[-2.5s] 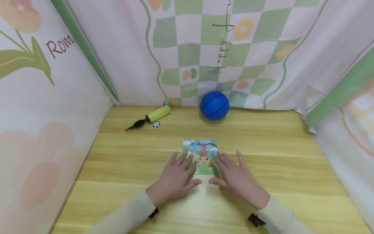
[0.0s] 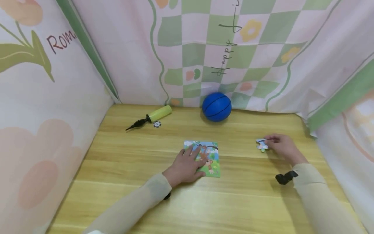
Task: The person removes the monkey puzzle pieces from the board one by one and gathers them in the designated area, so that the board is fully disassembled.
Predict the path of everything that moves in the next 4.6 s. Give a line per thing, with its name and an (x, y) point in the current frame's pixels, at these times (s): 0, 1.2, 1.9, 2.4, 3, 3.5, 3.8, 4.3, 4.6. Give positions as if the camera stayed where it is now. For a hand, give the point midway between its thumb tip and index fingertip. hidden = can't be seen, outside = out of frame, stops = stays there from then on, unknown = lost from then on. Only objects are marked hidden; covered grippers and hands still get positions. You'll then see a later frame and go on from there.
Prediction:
left hand: (215, 166) (213, 165) (208, 165) (201, 154) (201, 152) unknown
right hand: (271, 140) (238, 140) (210, 147) stops

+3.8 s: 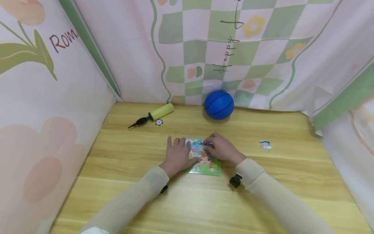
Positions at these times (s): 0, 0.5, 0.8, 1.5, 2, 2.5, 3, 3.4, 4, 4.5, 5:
puzzle piece with branch and monkey tail: (203, 144) (202, 145) (202, 145) (207, 141) (242, 145) (247, 146) stops
puzzle piece with cloud and tree: (192, 144) (192, 144) (192, 144) (192, 144) (192, 144) (192, 144) (192, 144) (192, 144) (192, 144) (192, 144) (184, 147)
left hand: (203, 150) (203, 150) (203, 150) (202, 150) (202, 150) (203, 150) (203, 150) (203, 150) (197, 147) (194, 148) (193, 148)
right hand: (211, 147) (212, 144) (212, 144) (221, 139) (253, 141) (259, 143) (259, 142) (257, 140) (229, 140) (203, 145) (198, 145)

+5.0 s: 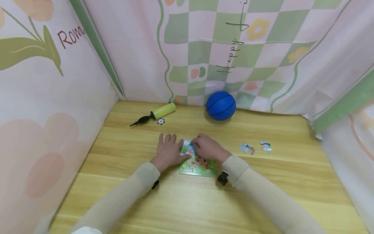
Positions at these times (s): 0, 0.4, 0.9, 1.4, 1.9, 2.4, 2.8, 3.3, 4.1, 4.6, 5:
puzzle piece with cloud and tree: (188, 146) (188, 146) (189, 147) (222, 147) (227, 149) (226, 148) (226, 148) hidden hidden hidden hidden
right hand: (200, 145) (199, 143) (201, 142) (234, 141) (239, 144) (238, 141) (238, 141) (224, 148) (218, 156) (222, 149) (225, 148)

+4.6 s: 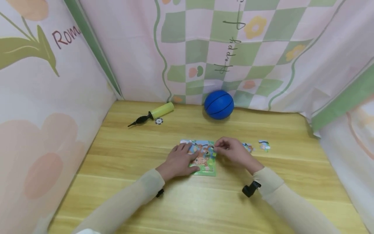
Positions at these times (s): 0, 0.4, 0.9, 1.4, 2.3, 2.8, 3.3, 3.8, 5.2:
puzzle piece with monkey ear and bush: (209, 153) (211, 154) (265, 157) (270, 168) (273, 170) stops
right hand: (221, 148) (224, 147) (275, 152) (280, 162) (274, 152) (224, 158) (218, 172) (216, 164) (203, 151)

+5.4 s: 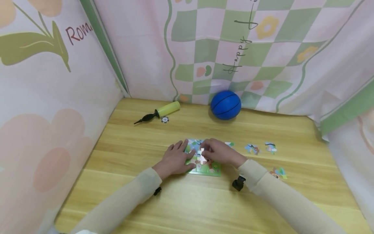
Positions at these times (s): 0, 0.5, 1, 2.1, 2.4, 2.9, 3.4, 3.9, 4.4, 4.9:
puzzle piece with monkey face: (202, 156) (208, 153) (250, 168) (253, 167) stops
puzzle piece with house and fence: (194, 155) (194, 155) (194, 155) (194, 155) (194, 155) (194, 155) (194, 155) (192, 155) (205, 152) (235, 167)
right hand: (209, 151) (217, 144) (258, 158) (260, 158) (251, 155) (227, 148) (206, 156) (203, 154) (216, 149) (246, 164)

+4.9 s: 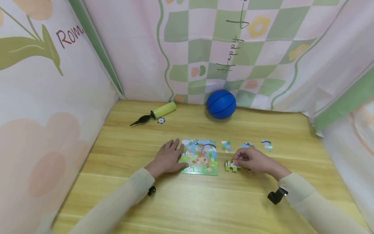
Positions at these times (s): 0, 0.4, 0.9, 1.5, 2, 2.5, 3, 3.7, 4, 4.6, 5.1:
puzzle piece with grass and monkey paw: (212, 168) (212, 168) (212, 168) (212, 168) (212, 168) (211, 168) (213, 164) (283, 195) stops
right hand: (242, 162) (240, 161) (241, 158) (226, 157) (218, 159) (218, 161) (222, 156) (288, 185) (289, 185) (289, 172) (257, 149)

